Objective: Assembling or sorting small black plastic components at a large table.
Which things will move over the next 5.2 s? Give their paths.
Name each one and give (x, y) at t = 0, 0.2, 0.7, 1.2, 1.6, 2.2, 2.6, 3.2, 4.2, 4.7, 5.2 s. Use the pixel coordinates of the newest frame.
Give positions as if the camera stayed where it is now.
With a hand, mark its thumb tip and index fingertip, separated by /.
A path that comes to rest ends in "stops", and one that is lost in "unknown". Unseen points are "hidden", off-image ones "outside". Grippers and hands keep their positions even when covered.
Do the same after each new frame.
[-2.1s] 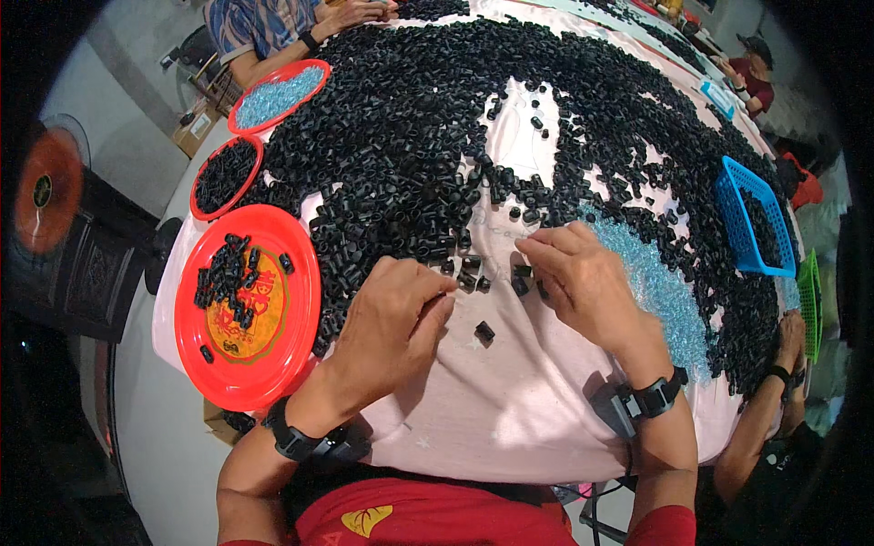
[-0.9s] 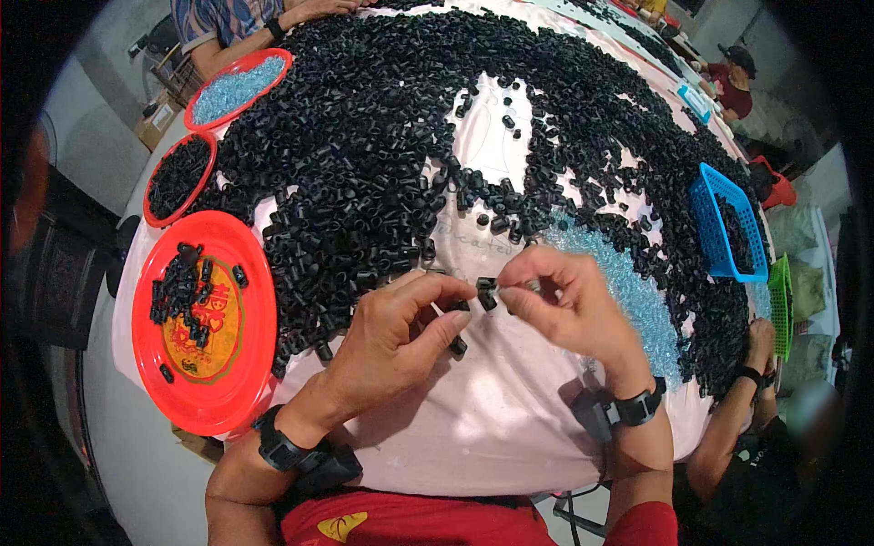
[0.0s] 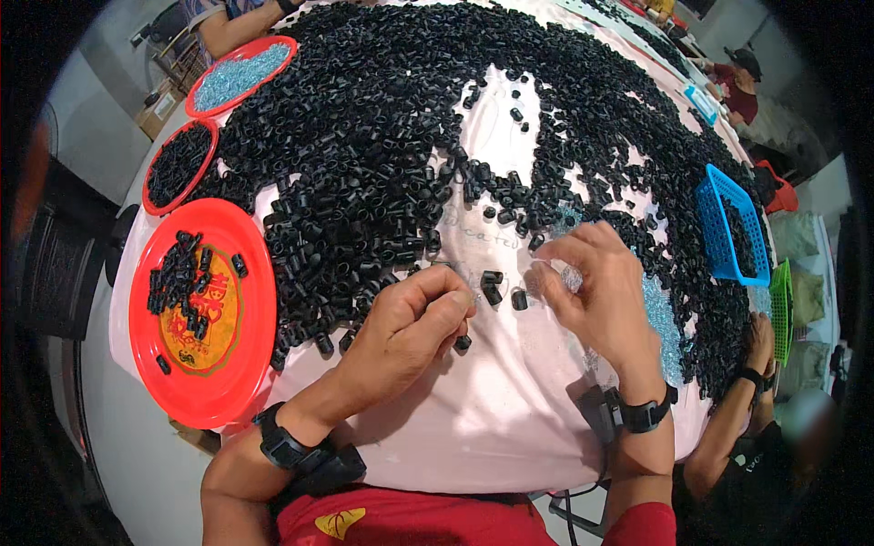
black plastic cap: hidden hidden (469, 292) (467, 283) (461, 283) (478, 284) (429, 243) (444, 257) (475, 293) stops
small black plastic part: hidden hidden hidden hidden hidden hidden hidden hidden (503, 277) (489, 286) (488, 289)
left hand: (465, 294)/(468, 315) (465, 288)/(468, 313) (462, 287)/(485, 276) (463, 288)/(482, 274) (453, 275)/(471, 262) (460, 287)/(478, 272) (413, 246)/(430, 239) (426, 259)/(445, 246) (474, 305)/(483, 282) (471, 306)/(478, 287) (470, 306)/(475, 285)
right hand: (543, 275)/(543, 263) (515, 282)/(516, 268) (507, 289)/(506, 279) (512, 289)/(506, 277) (507, 299)/(503, 286) (505, 304)/(491, 278) (510, 281)/(494, 258) (488, 307)/(469, 290) (506, 289)/(494, 265) (502, 297)/(484, 266) (495, 299)/(486, 278)

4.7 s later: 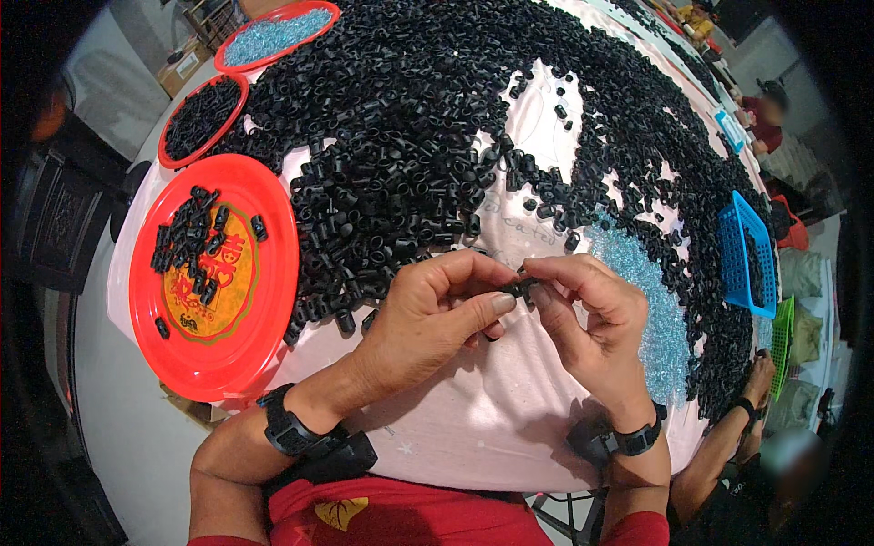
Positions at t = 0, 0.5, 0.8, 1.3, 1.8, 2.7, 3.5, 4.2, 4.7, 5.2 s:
black plastic cap: (511, 291) (508, 290) (507, 293) (506, 301) (502, 284) (521, 298) (523, 308) (528, 295) (526, 286) (187, 204)
left hand: (507, 302)/(513, 284) (506, 303)/(511, 281) (506, 307)/(511, 287) (498, 312)/(499, 302) (501, 294)/(507, 288) (511, 285)/(530, 296) (511, 295)/(534, 311) (489, 267)/(499, 278) (518, 298)/(518, 317) (173, 208)/(208, 199)
right hand: (538, 298)/(527, 263) (531, 299)/(525, 276) (530, 303)/(524, 283) (524, 311)/(521, 296) (514, 318)/(512, 270) (511, 321)/(517, 268) (503, 328)/(516, 272) (509, 315)/(522, 266) (507, 318)/(523, 265) (504, 305)/(491, 270)

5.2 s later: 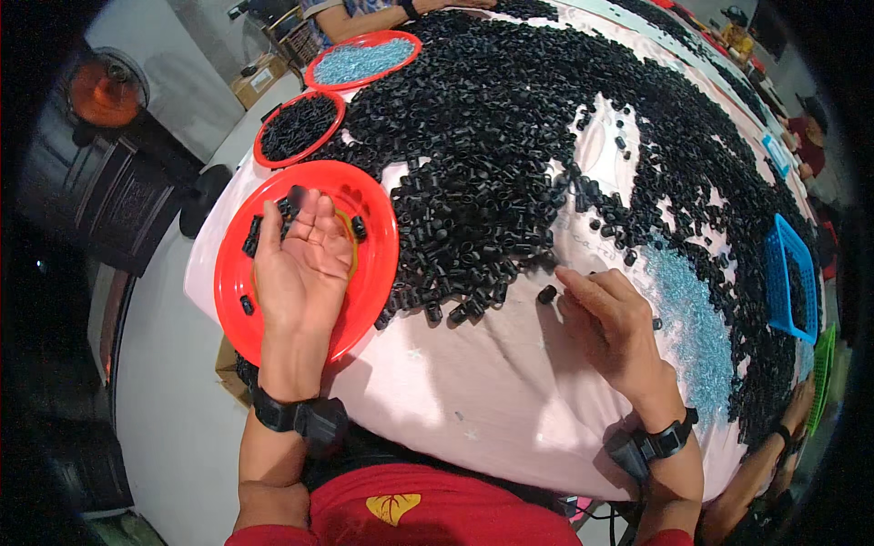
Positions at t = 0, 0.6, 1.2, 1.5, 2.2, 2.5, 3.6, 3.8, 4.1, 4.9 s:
small clear blue plastic insert: hidden hidden hidden hidden (606, 288) (590, 295) (586, 295) (587, 296) (589, 297) (600, 289)
left hand: (280, 200)/(316, 196) (524, 308)/(535, 267) (537, 284)/(542, 270) (532, 285)/(537, 271) (563, 296)/(565, 278) (580, 303)/(577, 290) (575, 291)/(564, 294) (565, 277)/(556, 285) (579, 295)/(564, 302) (564, 281)/(567, 273)
right hand: (570, 313)/(561, 279) (611, 289)/(608, 269) (631, 288)/(629, 280) (626, 309)/(623, 295) (615, 293)/(612, 283) (593, 305)/(590, 292) (601, 313)/(595, 287) (618, 308)/(618, 295) (598, 304)/(597, 292) (609, 299)/(607, 290)

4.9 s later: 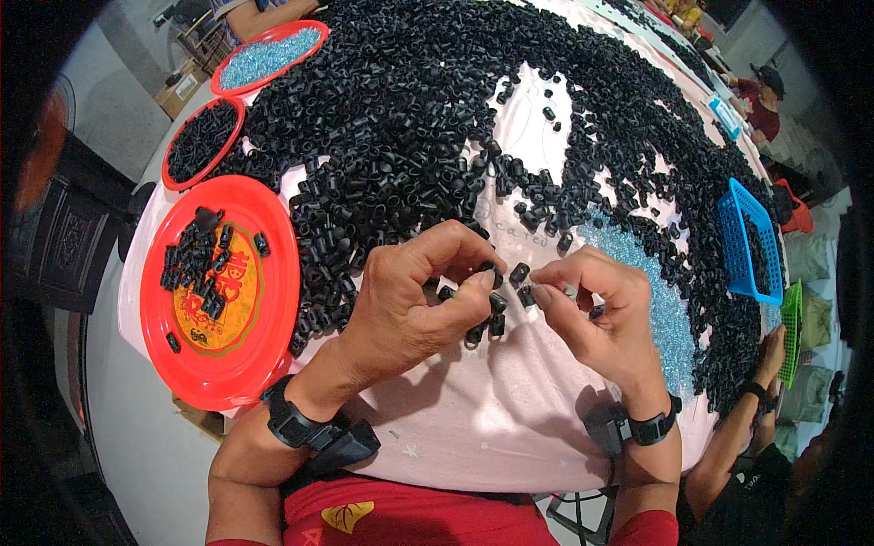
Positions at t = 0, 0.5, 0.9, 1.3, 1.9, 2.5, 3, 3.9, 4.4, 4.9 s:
black plastic cap: (488, 272) (511, 290) (512, 297) (517, 306) (517, 300) (479, 245) (479, 238) (507, 280) stops
left hand: (486, 281)/(490, 270) (502, 304)/(512, 290) (498, 310)/(506, 295) (509, 309)/(522, 297) (505, 302)/(521, 292) (467, 249)/(481, 238) (468, 241)/(478, 230) (499, 289)/(510, 273) (500, 292)/(510, 278) (498, 300)/(506, 281)
right hand: (543, 294)/(540, 284) (541, 301)/(541, 292) (539, 307)/(540, 293) (543, 311)/(529, 288) (537, 305)/(532, 288) (518, 323)/(501, 299) (502, 329)/(484, 298) (540, 284)/(539, 269) (526, 293)/(523, 268) (527, 294)/(522, 270)

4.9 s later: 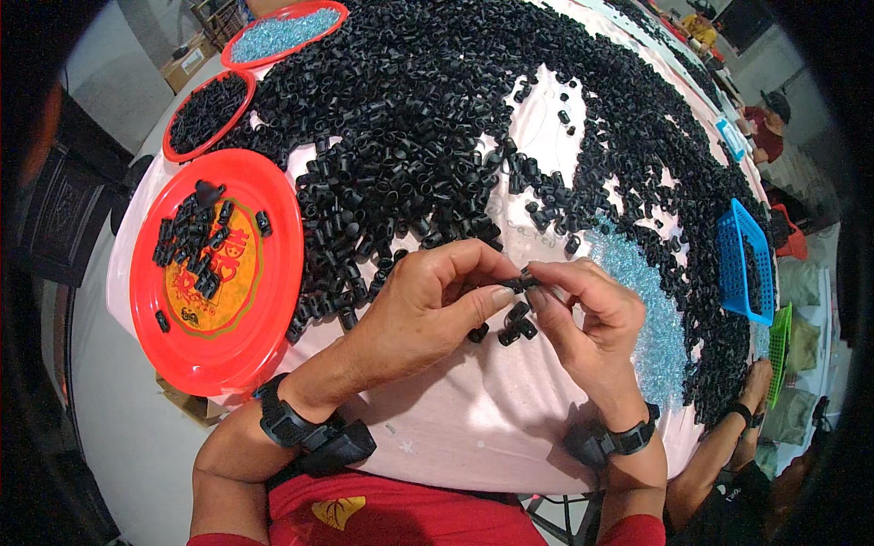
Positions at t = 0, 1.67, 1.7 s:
right hand: (534, 294)/(531, 269) (539, 314)/(532, 281) (539, 314)/(531, 279)

